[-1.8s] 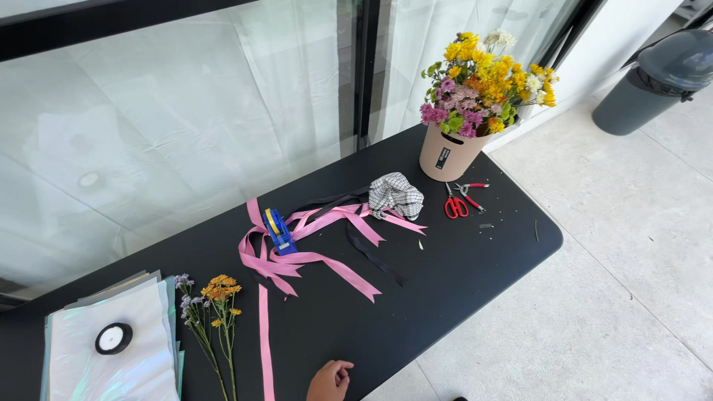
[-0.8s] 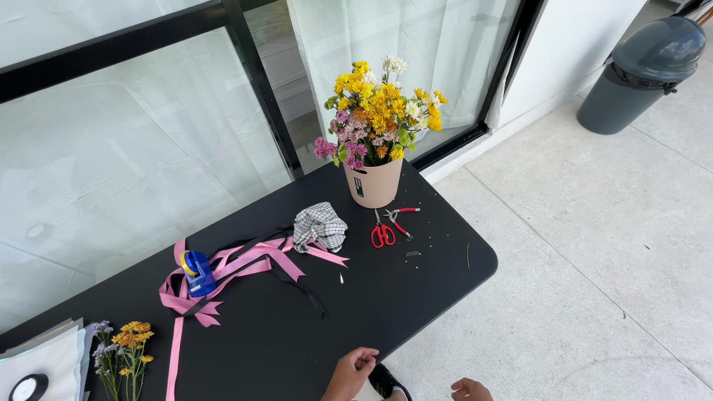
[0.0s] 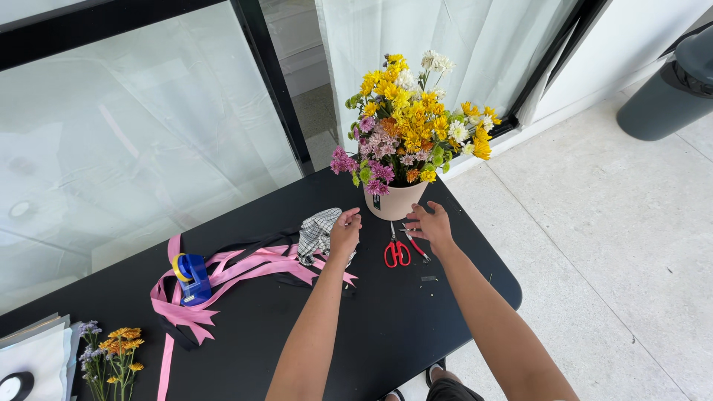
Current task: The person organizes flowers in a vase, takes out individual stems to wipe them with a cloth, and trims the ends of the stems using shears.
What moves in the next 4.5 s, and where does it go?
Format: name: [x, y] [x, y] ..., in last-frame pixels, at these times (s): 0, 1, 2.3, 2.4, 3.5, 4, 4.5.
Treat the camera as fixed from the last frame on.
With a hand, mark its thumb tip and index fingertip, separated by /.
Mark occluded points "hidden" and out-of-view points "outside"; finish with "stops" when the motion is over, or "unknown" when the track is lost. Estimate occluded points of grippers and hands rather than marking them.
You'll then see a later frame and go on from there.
green chrysanthemum stem: hidden [397, 198] [397, 168] [395, 167] [382, 146] [393, 161] [392, 169]
left hand: [359, 218]/[360, 211] [397, 206]/[400, 207] [401, 176]/[386, 166] [398, 174]/[386, 166] [391, 144]/[381, 136] [399, 157]/[391, 148] [399, 166]/[393, 158]
right hand: [414, 209]/[428, 208] [432, 175]/[428, 174] [426, 162]/[429, 169] [430, 160]/[431, 167] [428, 166]/[428, 164] [434, 168]/[435, 172] [436, 174]/[435, 177]

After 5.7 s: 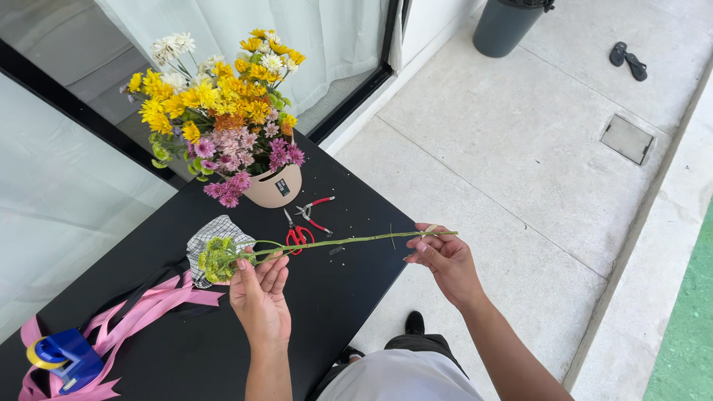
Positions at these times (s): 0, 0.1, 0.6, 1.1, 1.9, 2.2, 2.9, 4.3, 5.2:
green chrysanthemum stem: [317, 244] [335, 242] [365, 253] [312, 300] [346, 242] [372, 236] [480, 222] [516, 235] [342, 318]
left hand: [238, 259]/[254, 246] [257, 257]/[270, 245] [293, 283]/[297, 268] [254, 360]/[258, 340] [288, 258]/[298, 252] [356, 228]/[346, 215] [489, 218]/[488, 210] [529, 232]/[526, 226] [390, 302]/[382, 292]
right hand: [419, 246]/[415, 232] [435, 251]/[435, 240] [415, 260]/[414, 260] [378, 245]/[374, 243] [448, 218]/[436, 219] [465, 243]/[458, 239] [591, 269]/[603, 249] [625, 280]/[624, 259] [414, 294]/[406, 292]

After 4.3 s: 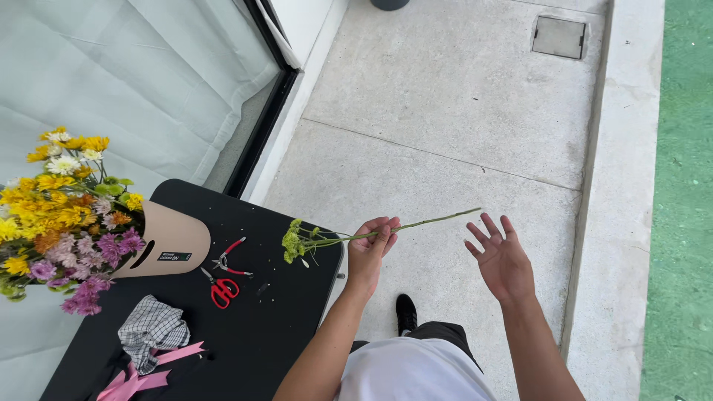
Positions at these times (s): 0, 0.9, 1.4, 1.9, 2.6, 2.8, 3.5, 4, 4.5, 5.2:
green chrysanthemum stem: [377, 233] [237, 379] outside outside outside outside outside outside outside outside
black-and-white checkered cloth: [153, 331] [153, 331] [153, 331] [160, 327] outside outside outside outside outside outside
left hand: [386, 226]/[386, 218] [264, 352]/[262, 341] outside outside outside outside outside outside outside outside
right hand: [492, 238]/[496, 212] [312, 322]/[304, 322] outside [179, 328]/[175, 300] outside outside outside outside outside outside

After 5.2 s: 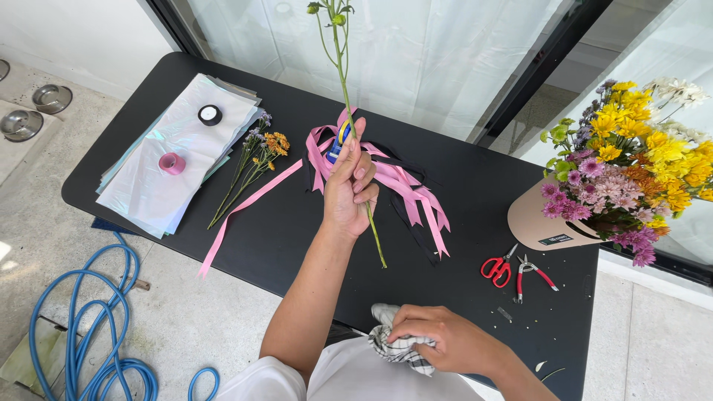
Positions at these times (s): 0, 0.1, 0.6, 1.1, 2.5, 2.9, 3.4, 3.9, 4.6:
green chrysanthemum stem: [351, 120] [353, 120] [378, 116] [373, 117] [363, 109] [378, 111] [338, 118] [371, 139] [442, 186]
black-and-white checkered cloth: [399, 340] [422, 331] [398, 247] [435, 271] [386, 291] [409, 261] [404, 304] [460, 219] [463, 214]
left hand: [356, 145]/[364, 122] [359, 147]/[366, 124] [386, 137]/[386, 115] [380, 135]/[378, 112] [363, 127]/[373, 104] [376, 137]/[389, 113] [342, 130]/[348, 105] [370, 146]/[378, 126] [433, 172]/[440, 165]
right hand: [417, 333]/[392, 331] [434, 318]/[409, 315] [417, 251]/[393, 246] [447, 247]/[439, 237] [401, 286]/[409, 273] [425, 250]/[422, 237] [412, 297]/[417, 283] [476, 218]/[492, 201] [469, 232]/[473, 228]

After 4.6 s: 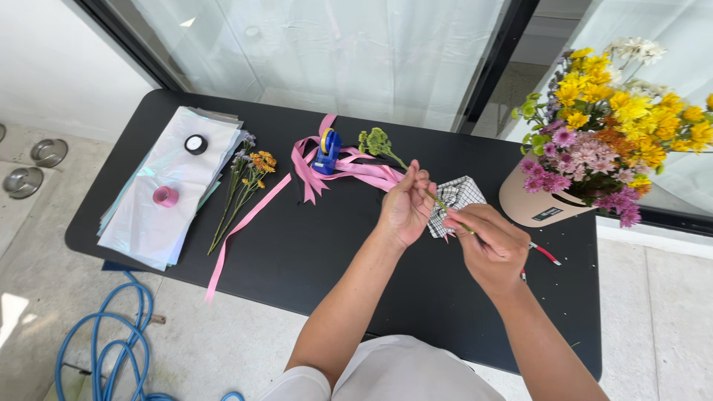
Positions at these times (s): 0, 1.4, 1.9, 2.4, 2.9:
green chrysanthemum stem: [417, 180] [431, 225] [352, 241] [258, 214] [238, 181]
left hand: [410, 168]/[416, 160] [433, 247]/[443, 238] [358, 294]/[363, 286] [254, 264]/[257, 257] [229, 218]/[233, 214]
right hand: [443, 221]/[445, 216] [421, 287]/[419, 291] [412, 338]/[404, 330] [368, 318]/[365, 316] [315, 309]/[313, 307]

